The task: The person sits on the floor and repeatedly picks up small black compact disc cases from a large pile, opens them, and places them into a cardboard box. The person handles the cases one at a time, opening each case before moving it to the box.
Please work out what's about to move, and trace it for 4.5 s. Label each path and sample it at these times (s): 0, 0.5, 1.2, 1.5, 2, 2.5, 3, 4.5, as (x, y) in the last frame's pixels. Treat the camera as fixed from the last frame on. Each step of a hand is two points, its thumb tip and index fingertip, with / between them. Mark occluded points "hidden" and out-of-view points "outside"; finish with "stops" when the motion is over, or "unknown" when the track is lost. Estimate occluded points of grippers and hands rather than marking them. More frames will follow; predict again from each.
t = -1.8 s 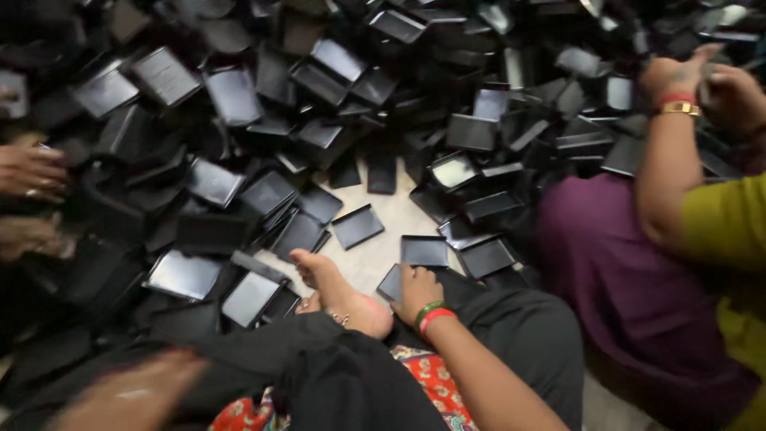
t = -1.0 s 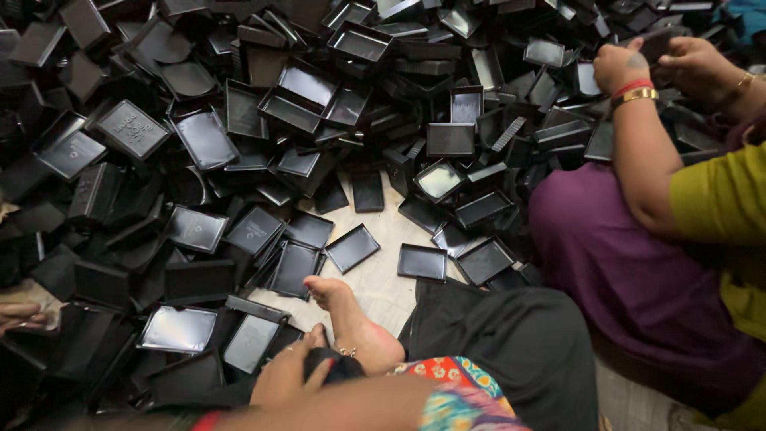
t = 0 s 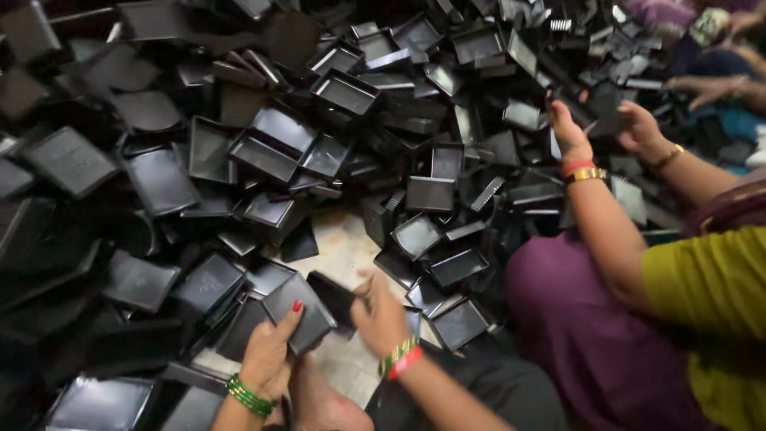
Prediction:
shiny black case half: (299, 311) (300, 364) (310, 366) (310, 366) (306, 346) (334, 359) (324, 347) (324, 347)
stack of black case halves: (335, 299) (326, 371) (334, 348) (321, 361) (314, 346) (334, 362) (323, 347) (323, 347)
black case half: (409, 322) (409, 322) (409, 322) (409, 322) (409, 322) (409, 322) (398, 311) (345, 315)
left hand: (299, 307)/(305, 303) (320, 343)/(308, 332) (295, 348)/(301, 327) (297, 343)/(308, 327) (293, 319)/(286, 329) (337, 315)/(305, 287) (394, 268)/(349, 245) (307, 296)/(326, 284)
right hand: (352, 296)/(355, 267) (329, 352)/(330, 337) (328, 340)/(325, 307) (316, 349)/(314, 314) (321, 348)/(317, 320) (356, 341)/(353, 321) (388, 310)/(392, 296) (329, 318)/(340, 276)

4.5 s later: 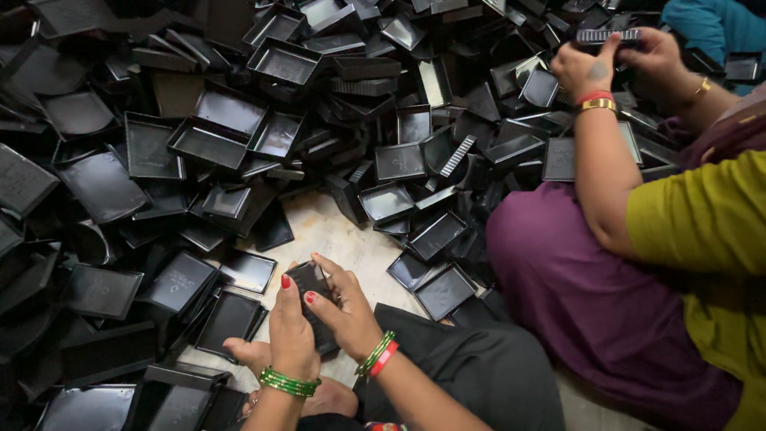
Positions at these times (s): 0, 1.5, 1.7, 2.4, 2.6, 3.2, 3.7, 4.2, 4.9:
black case half: (314, 299) (418, 230) (465, 231) (319, 303) (311, 314) (299, 335) (308, 344) (316, 312) (313, 330)
black case half: hidden hidden hidden (297, 269) (297, 269) (297, 269) (297, 269) (297, 269) (246, 275)
left hand: (284, 283)/(305, 269) (401, 294)/(385, 263) (402, 307)/(383, 261) (301, 307)/(294, 277) (291, 304)/(291, 280) (281, 311)/(286, 295) (294, 311)/(290, 315) (315, 303)/(279, 309) (269, 302)/(221, 287)
right hand: (308, 302)/(316, 259) (419, 227)/(427, 207) (490, 223)/(461, 205) (315, 298)/(313, 259) (312, 300)/(304, 271) (292, 318)/(295, 282) (310, 307)/(314, 312) (319, 287)/(337, 286) (362, 281)/(370, 258)

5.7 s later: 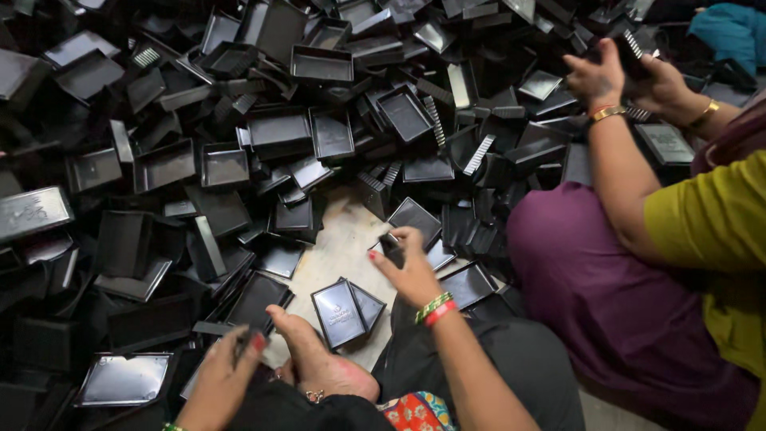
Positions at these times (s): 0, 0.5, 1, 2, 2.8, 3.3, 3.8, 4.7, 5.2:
black case half: (390, 249) (390, 264) (390, 264) (387, 258) hidden hidden hidden hidden hidden
black case half: (245, 347) (308, 333) (327, 321) (339, 324) (339, 324) hidden hidden hidden hidden
black case half: hidden hidden hidden hidden (379, 235) (324, 276) (322, 298) (326, 322) (328, 336)
black case half: hidden hidden hidden hidden (163, 243) (295, 291) (302, 305) (313, 328) (327, 333)
stack of black case halves: hidden hidden hidden hidden hidden hidden (305, 244) (305, 244) (328, 241)
left hand: (273, 343)/(259, 324) (285, 321)/(274, 311) (330, 321)/(309, 305) (300, 273)/(261, 263) (191, 244)/(167, 254) (272, 278)/(272, 279) (261, 280)/(270, 280) (311, 309)/(299, 304) (319, 248)/(273, 241)
right hand: (370, 256)/(386, 234) (300, 296)/(306, 289) (338, 285)/(327, 287) (373, 267)/(404, 242) (370, 235)/(381, 222) (316, 286)/(323, 248) (304, 307)/(310, 255) (320, 291)/(334, 297) (332, 256)/(330, 218)

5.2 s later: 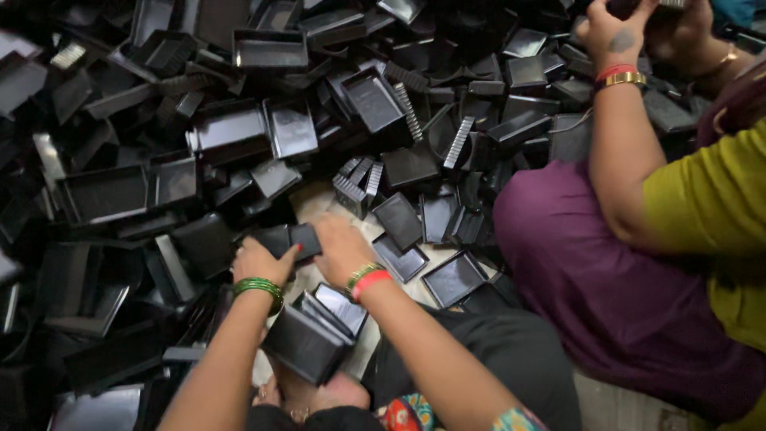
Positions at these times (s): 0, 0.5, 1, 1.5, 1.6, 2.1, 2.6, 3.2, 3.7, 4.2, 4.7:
stack of black case halves: (299, 242) (313, 227) (271, 293) (273, 321) (266, 325) (297, 336) (282, 342) (278, 342) (284, 335) (269, 353) (305, 332)
left hand: (299, 245)/(249, 242) (272, 250)/(263, 237) (276, 298)/(281, 270) (256, 301)/(270, 299) (239, 306)/(263, 298) (289, 341)/(288, 316) (268, 343)/(269, 317) (274, 347)/(266, 312) (291, 334)/(264, 312) (246, 321)/(239, 316) (295, 311)/(265, 316)
right hand: (310, 255)/(303, 215) (300, 244)/(311, 203) (291, 299)/(289, 250) (305, 310)/(287, 297) (299, 319)/(282, 299) (309, 355)/(292, 272) (296, 363)/(278, 279) (285, 367)/(273, 279) (300, 313)/(287, 276) (287, 319)/(259, 304) (306, 304)/(317, 287)

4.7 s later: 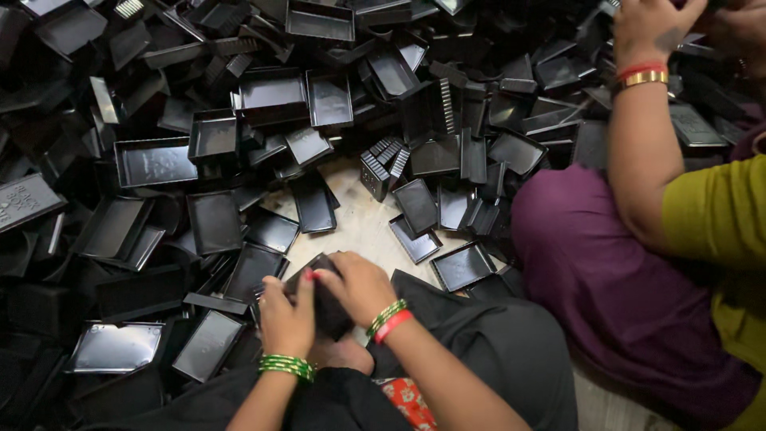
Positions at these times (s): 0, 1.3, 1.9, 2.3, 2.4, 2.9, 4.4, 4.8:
stack of black case halves: (318, 297) (374, 305) stops
black case half: (416, 206) (412, 200) (409, 215) (411, 218) (411, 216) (414, 216) (313, 278) (299, 295)
black case half: hidden hidden (227, 330) (215, 331) (217, 329) (212, 338) (282, 303) (284, 302)
left hand: (308, 279)/(278, 281) (278, 295)/(241, 289) (254, 342)/(223, 296) (230, 358)/(191, 307) (232, 357)/(197, 312) (213, 348)/(161, 310) (251, 277)/(284, 268) (239, 277)/(284, 264)
right hand: (321, 272)/(332, 259) (400, 216)/(425, 194) (403, 237)/(425, 199) (410, 238)/(429, 199) (410, 237)/(428, 198) (410, 238)/(429, 198) (308, 283)/(297, 239) (292, 308)/(291, 245)

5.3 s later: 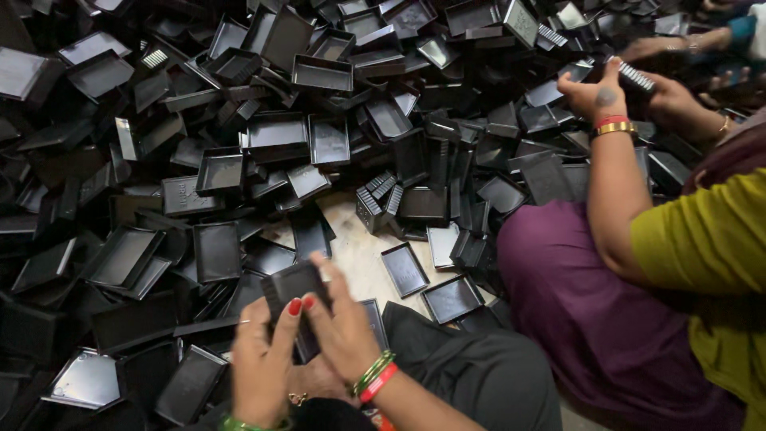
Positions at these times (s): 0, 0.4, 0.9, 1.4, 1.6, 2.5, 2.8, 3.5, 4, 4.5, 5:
black case half: (299, 305) (339, 344) (363, 345) (360, 352) (360, 352) (360, 352) (360, 352) hidden hidden hidden hidden
black case half: (287, 311) (334, 348) (361, 350) (360, 357) (360, 357) (360, 357) (360, 357) hidden hidden hidden hidden
black case half: (405, 269) (405, 269) (398, 262) (394, 265) (405, 266) (387, 265) (389, 254) (334, 292) (323, 299) (332, 317) (356, 336)
black case half: (217, 251) (217, 251) (217, 251) (218, 246) (219, 245) (266, 351) (230, 326) (316, 287) (313, 298) (330, 320) (353, 341)
left hand: (286, 309)/(288, 300) (327, 347)/(323, 340) (344, 338)/(321, 319) (260, 193)/(163, 193) (247, 250)/(177, 223) (286, 366)/(237, 321) (264, 328)/(237, 298) (319, 299)/(299, 259) (307, 298)/(293, 263) (310, 292)/(305, 291) (246, 347)/(225, 341)
right hand: (308, 300)/(317, 262) (343, 325)/(362, 310) (384, 274)/(411, 241) (374, 283)/(416, 256) (324, 255)/(357, 222) (377, 276)/(401, 242) (385, 251)/(391, 229) (338, 275)/(331, 238) (341, 284)/(319, 251) (350, 302)/(348, 294) (359, 318)/(370, 300)

